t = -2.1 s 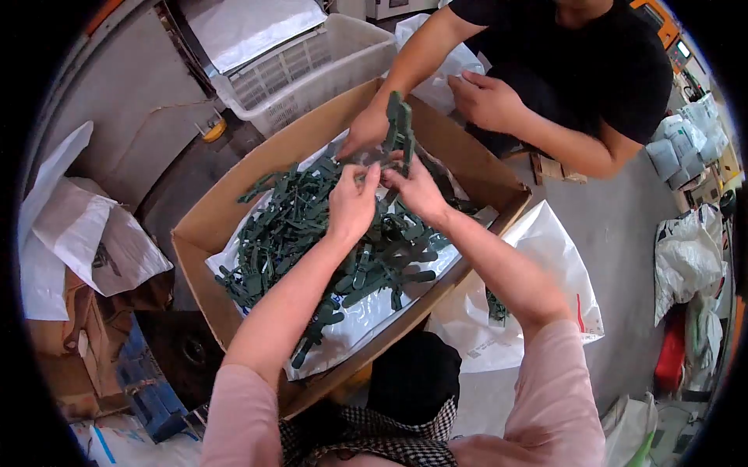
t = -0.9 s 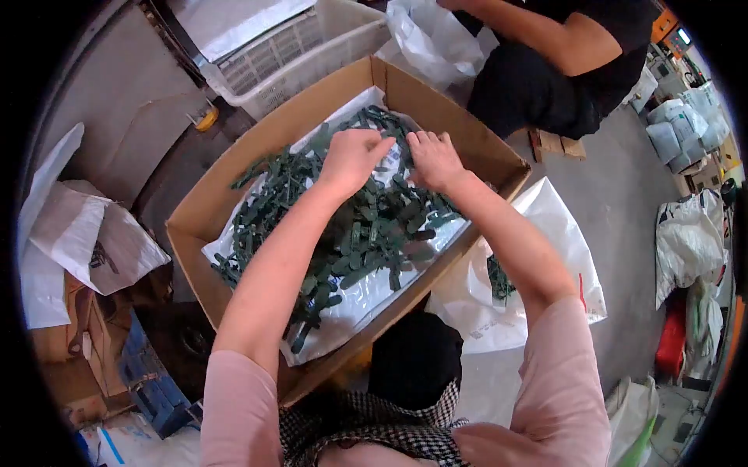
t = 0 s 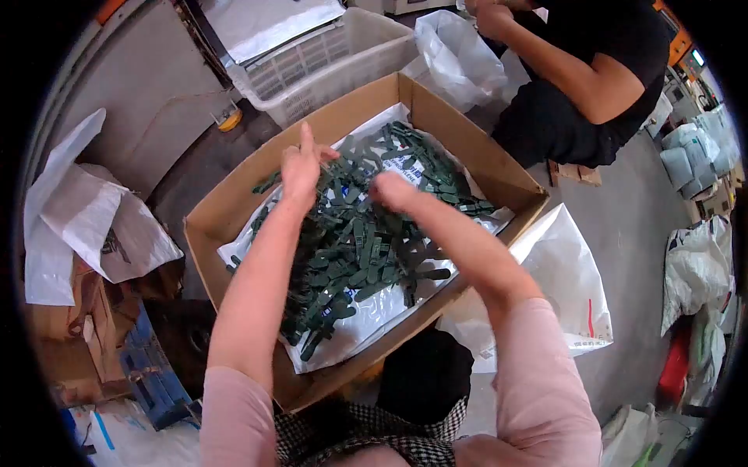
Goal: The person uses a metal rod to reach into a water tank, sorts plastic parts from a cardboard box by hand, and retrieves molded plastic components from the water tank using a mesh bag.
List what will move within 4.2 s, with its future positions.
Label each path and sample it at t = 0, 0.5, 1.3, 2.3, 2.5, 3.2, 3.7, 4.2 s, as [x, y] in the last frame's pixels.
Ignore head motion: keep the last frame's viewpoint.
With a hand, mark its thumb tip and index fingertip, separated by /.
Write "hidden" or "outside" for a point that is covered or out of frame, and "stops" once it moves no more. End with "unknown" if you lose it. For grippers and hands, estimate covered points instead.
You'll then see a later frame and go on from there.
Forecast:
dark green plastic strips on a sprue: hidden [399, 137] [425, 161] hidden hidden hidden hidden hidden
dark green plastic strips on a sprue: hidden hidden hidden hidden [313, 240] [399, 155] hidden hidden
bunch of thin green plastic sprues: hidden hidden hidden [268, 165] [252, 183] [371, 166] [337, 158] hidden
left hand: [304, 124]/[326, 156] [403, 152]/[395, 160] [396, 143]/[390, 151] [275, 149]/[288, 169] [249, 156]/[267, 166] [380, 137]/[389, 150] [349, 160]/[352, 162] [409, 178]/[391, 153]
right hand: [378, 197]/[376, 194] [407, 150]/[406, 134] [431, 179]/[439, 160] [340, 235]/[328, 207] [324, 250]/[319, 238] [390, 192]/[405, 119] [436, 198]/[435, 183] [417, 161]/[418, 172]

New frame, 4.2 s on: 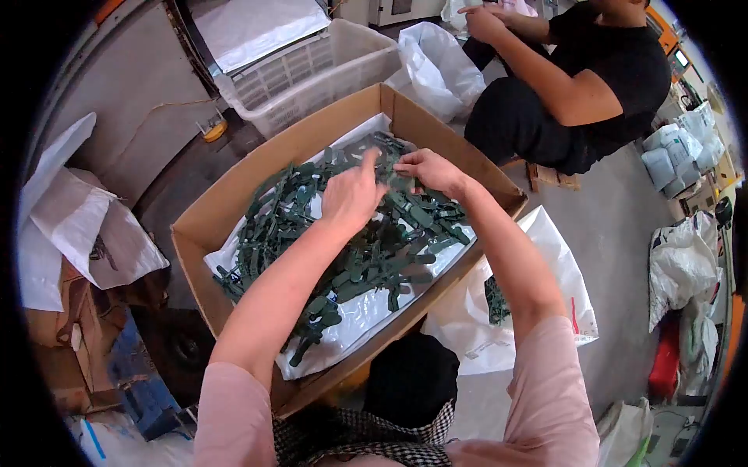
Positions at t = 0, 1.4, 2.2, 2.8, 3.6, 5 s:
dark green plastic strips on a sprue: hidden hidden hidden [380, 183] [387, 143] hidden
bunch of thin green plastic sprues: hidden hidden hidden [336, 148] hidden [278, 159]
left hand: [390, 184]/[373, 160] [273, 178]/[271, 179] [401, 183]/[399, 185] [351, 136]/[350, 153] [353, 166]/[346, 170] [269, 137]/[281, 158]
right hand: [397, 167]/[398, 178] [334, 183]/[337, 156] [409, 181]/[401, 163] [384, 202]/[378, 188] [389, 155]/[403, 150] [361, 253]/[376, 237]

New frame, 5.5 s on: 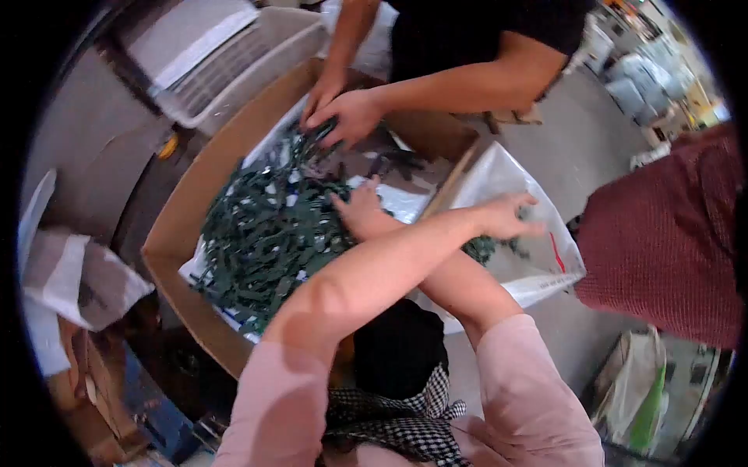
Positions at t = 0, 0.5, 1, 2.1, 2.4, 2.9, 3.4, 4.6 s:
dark green plastic strips on a sprue: hidden hidden hidden [318, 167] [321, 155] [330, 160] [318, 150] hidden
left hand: [541, 226]/[532, 212] [300, 172]/[289, 160] [333, 130]/[330, 136] [317, 167]/[319, 160] [305, 138]/[312, 153] [312, 147]/[310, 162] [287, 131]/[294, 144] [268, 180]/[267, 209]
right hand: [351, 211]/[335, 194] [376, 175]/[366, 162] [354, 174]/[356, 130] [324, 163]/[328, 155] [333, 181]/[320, 113] [330, 184]/[314, 140] [322, 183]/[321, 137] [339, 194]/[340, 189]

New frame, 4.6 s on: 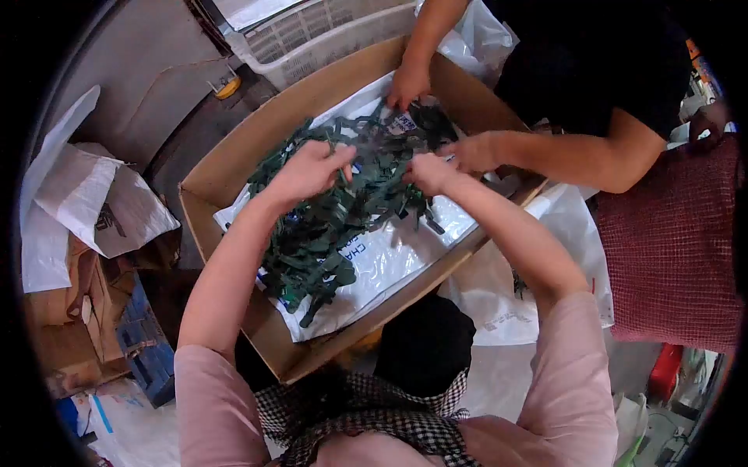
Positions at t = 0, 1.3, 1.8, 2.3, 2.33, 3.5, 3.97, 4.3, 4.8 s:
dark green plastic strips on a sprue: [403, 177] [408, 147] hidden hidden hidden hidden hidden hidden hidden
left hand: [356, 150]/[345, 179] [410, 125]/[395, 141] [316, 181]/[310, 149] [285, 204]/[289, 191] [286, 201]/[288, 187] [331, 442]/[323, 365] unknown
right hand: [410, 181]/[412, 175] [410, 188]/[404, 163] [375, 255]/[366, 221] [389, 240]/[370, 199] [381, 231]/[367, 190] [557, 283]/[588, 270] unknown

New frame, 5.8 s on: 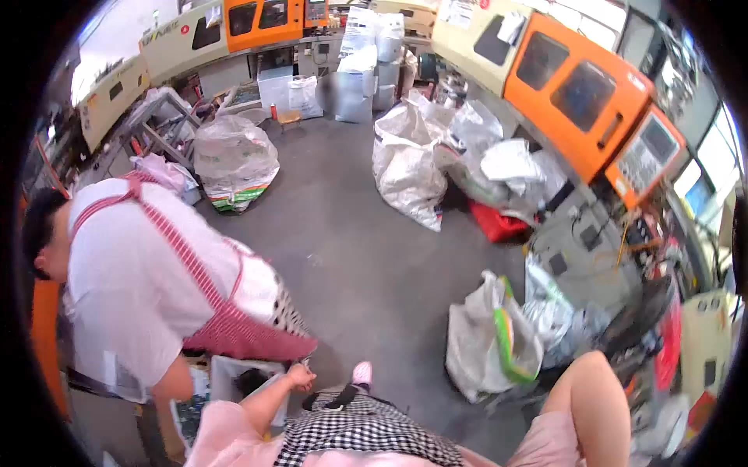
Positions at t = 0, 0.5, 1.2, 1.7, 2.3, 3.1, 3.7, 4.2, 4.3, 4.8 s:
long metal rod: hidden hidden hidden hidden [315, 13] [289, 81] [286, 79] [300, 61] stops
left hand: [317, 376]/[312, 382] [334, 224]/[330, 230] [308, 107]/[308, 112] [283, 127]/[282, 128] [301, 73]/[301, 74] [296, 79]/[298, 81] [300, 75]/[302, 75] stops
right hand: [550, 445]/[544, 421] [450, 52]/[445, 51] [356, 15]/[354, 15] [335, 11]/[334, 11] [324, 10]/[324, 10] [309, 78]/[311, 78] [308, 75]/[307, 75] [311, 60]/[310, 59] stops

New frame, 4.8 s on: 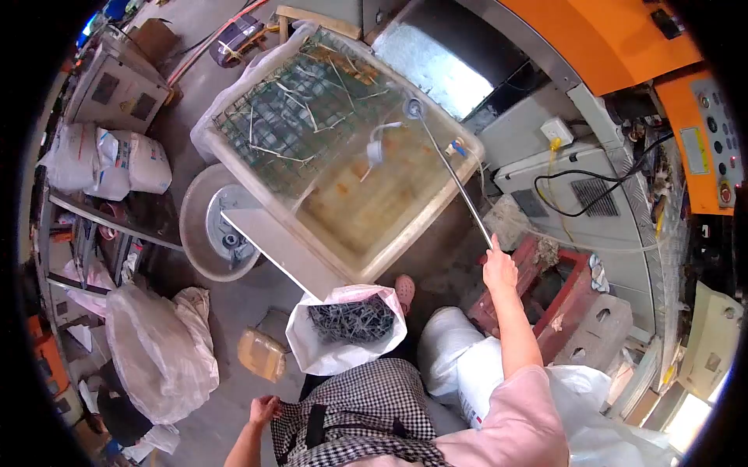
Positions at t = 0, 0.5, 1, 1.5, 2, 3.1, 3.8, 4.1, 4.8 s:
long metal rod: [455, 179] [435, 160] [451, 178] [451, 189] [455, 183] [404, 181] [412, 214] [403, 189] [390, 175]
grey molded plastic fitting with stem: [414, 109] [409, 109] [409, 109] [416, 113] [413, 112] [365, 150] [362, 140] hidden hidden
left hand: [276, 398]/[279, 401] [281, 391]/[285, 393] [280, 393]/[284, 395] [283, 386]/[286, 388] [292, 384]/[295, 387] [296, 391]/[300, 395] [292, 385]/[296, 389] [298, 389]/[302, 392] [304, 387]/[308, 390]
right hand: [490, 252]/[497, 235] [465, 204]/[468, 188] [460, 252]/[470, 238] [478, 252]/[482, 238] [486, 248]/[490, 232] [442, 224]/[442, 214] [455, 277]/[457, 267] [433, 231]/[435, 223] [422, 224]/[422, 213]

